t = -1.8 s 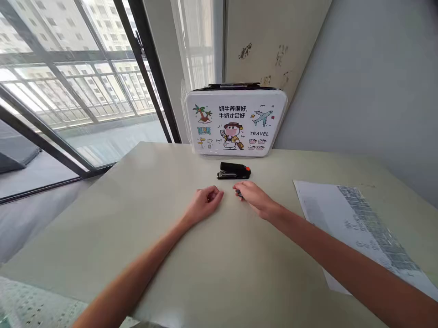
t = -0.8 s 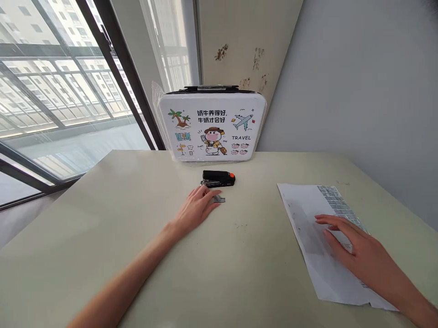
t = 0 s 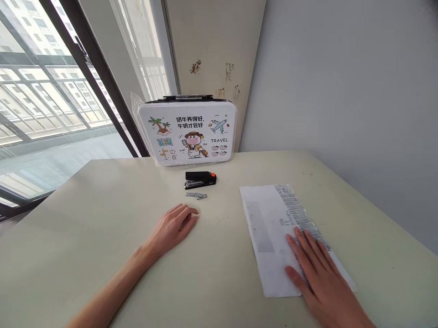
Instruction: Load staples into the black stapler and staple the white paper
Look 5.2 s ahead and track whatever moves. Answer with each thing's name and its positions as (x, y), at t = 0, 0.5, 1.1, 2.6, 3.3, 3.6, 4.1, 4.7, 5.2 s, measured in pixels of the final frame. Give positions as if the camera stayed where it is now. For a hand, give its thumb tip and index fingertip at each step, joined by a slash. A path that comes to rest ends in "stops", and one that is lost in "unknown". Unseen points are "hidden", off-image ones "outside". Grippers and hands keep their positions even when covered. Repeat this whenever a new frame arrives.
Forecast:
black stapler with orange button: (201, 179) (201, 179) (201, 179) (205, 175) (271, 228) (271, 227) stops
white printed paper: (286, 235) (195, 263) (189, 245) stops
left hand: (195, 218)/(198, 217) (192, 238)/(199, 222) (157, 206)/(142, 216) (201, 177)/(196, 173) (269, 231)/(263, 224) (249, 250)/(246, 214) (239, 249)/(243, 225) (247, 239)/(247, 227) (247, 235)/(244, 231)
right hand: (289, 269)/(291, 237) (186, 321)/(200, 271) (252, 189)/(249, 192) (253, 188)/(250, 191) (271, 184)/(266, 185) (267, 189)/(261, 194) (267, 189)/(259, 200) (273, 186)/(263, 200) (261, 203)/(255, 212)

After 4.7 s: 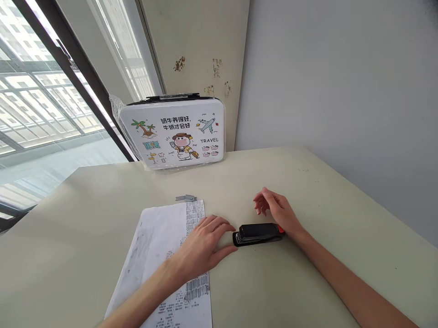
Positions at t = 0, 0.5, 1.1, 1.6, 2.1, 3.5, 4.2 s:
silver strip of staples: (181, 198) (181, 198) (178, 195) (176, 192) (221, 224) (228, 238) (234, 241)
left hand: (237, 248)/(238, 234) (238, 243)/(235, 238) (194, 209)/(194, 206) (175, 192)/(175, 196) (217, 228)/(223, 223) (222, 241)/(227, 237) (229, 244)/(230, 242)
right hand: (264, 189)/(255, 204) (252, 208)/(246, 217) (255, 204)/(247, 214) (253, 204)/(246, 213) (252, 205)/(246, 213) (252, 207)/(246, 214) (266, 188)/(253, 201)

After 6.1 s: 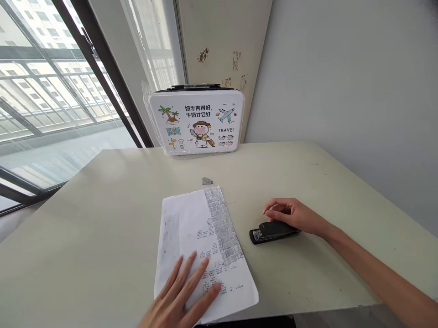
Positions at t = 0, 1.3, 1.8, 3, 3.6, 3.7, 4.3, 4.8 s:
black stapler with orange button: (275, 231) (266, 249) (261, 248) (262, 249) (262, 250) (262, 250) (295, 239) (263, 252)
white printed paper: (202, 246) (214, 234) (211, 229) (212, 230) (212, 230) (212, 230) (211, 228) (212, 233)
left hand: (194, 309)/(221, 285) (248, 292)/(262, 259) (243, 282)/(258, 257) (245, 284)/(259, 257) (245, 283)/(259, 254) (245, 284)/(260, 255) (243, 281)/(258, 251) (239, 279)/(254, 255)
right hand: (265, 212)/(266, 217) (247, 217)/(243, 210) (246, 218)/(241, 211) (246, 222)/(242, 213) (244, 220)/(242, 213) (244, 221)/(242, 214) (244, 226)/(236, 209) (247, 219)/(241, 204)

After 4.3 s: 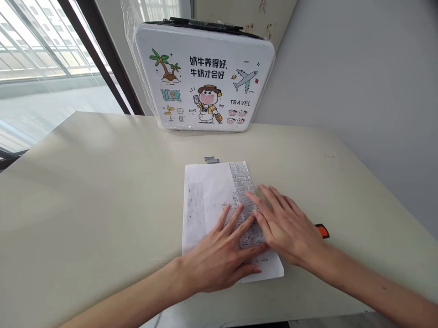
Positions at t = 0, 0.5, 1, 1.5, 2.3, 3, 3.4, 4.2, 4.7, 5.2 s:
black stapler with orange button: (319, 231) (282, 242) (316, 234) (340, 219) (403, 231) (252, 176) (249, 180) (248, 181) (246, 191) (253, 184)
white printed paper: (224, 215) (225, 215) (218, 227) (224, 230) (335, 189) (332, 196) stops
left hand: (258, 270)/(278, 242) (254, 269)/(273, 246) (201, 255)/(214, 225) (192, 280)/(209, 240) (337, 217)/(324, 192) (218, 167)/(203, 186) (215, 164)/(201, 184) (198, 155)/(208, 164) (206, 168)/(220, 167) (205, 167)/(211, 170)
right hand: (258, 213)/(248, 194) (267, 207)/(256, 189) (330, 243)/(311, 223) (351, 229)/(347, 217) (420, 245)/(416, 231) (258, 182)/(254, 174) (273, 167)/(259, 169) (255, 184)/(251, 178) (262, 200)/(249, 198) (269, 195)/(260, 189)

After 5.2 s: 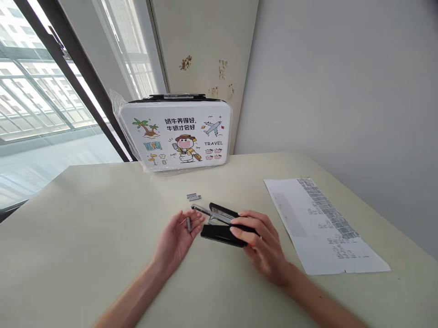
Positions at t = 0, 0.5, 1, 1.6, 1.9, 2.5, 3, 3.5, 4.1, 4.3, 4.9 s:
black stapler with orange button: (226, 227) (236, 219) (238, 215) (235, 217) (235, 217) (239, 215) (230, 220) (239, 197) (206, 191) stops
silver strip of staples: (188, 224) (189, 228) (187, 228) hidden hidden hidden hidden (189, 229) (197, 233) (204, 244) (292, 228)
left hand: (186, 211)/(191, 214) (204, 231)/(202, 203) (200, 228)/(199, 204) (193, 214)/(194, 216) (198, 217)/(199, 221) (199, 218)/(201, 217) (213, 234)/(212, 220) (190, 215)/(194, 220) (187, 213)/(205, 214) (193, 216)/(211, 222) (200, 217)/(211, 223)
right hand: (244, 236)/(230, 234) (240, 227)/(240, 218) (239, 222)/(241, 214) (237, 223)/(239, 216) (245, 215)/(238, 214) (258, 206)/(248, 204) (251, 210)/(239, 211) (240, 202)/(248, 200) (195, 243)/(192, 224) (198, 254)/(192, 241) unknown

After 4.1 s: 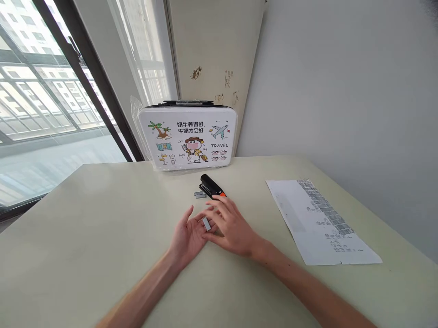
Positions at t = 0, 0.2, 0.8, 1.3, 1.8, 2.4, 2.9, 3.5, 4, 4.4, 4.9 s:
black stapler with orange button: (212, 188) (212, 188) (212, 188) (212, 188) (212, 188) (212, 188) (212, 188) (212, 188) (214, 187) (252, 204) (257, 223)
white printed paper: (315, 220) (315, 220) (315, 220) (315, 220) (315, 220) (315, 220) (309, 219) (227, 249) (201, 262) (189, 256) (187, 261)
silver strip of staples: (207, 224) (214, 233) (294, 222) (352, 213) stops
left hand: (198, 206)/(214, 207) (204, 208)/(220, 214) (210, 209)/(220, 214) (211, 211)/(218, 215) (214, 215)/(210, 223) (211, 212)/(209, 220) (210, 212)/(208, 220) (231, 249)/(236, 227) (202, 276)/(213, 242) (191, 260)/(201, 229) (180, 213)/(181, 199)
right hand: (205, 232)/(203, 215) (209, 241)/(204, 230) unknown

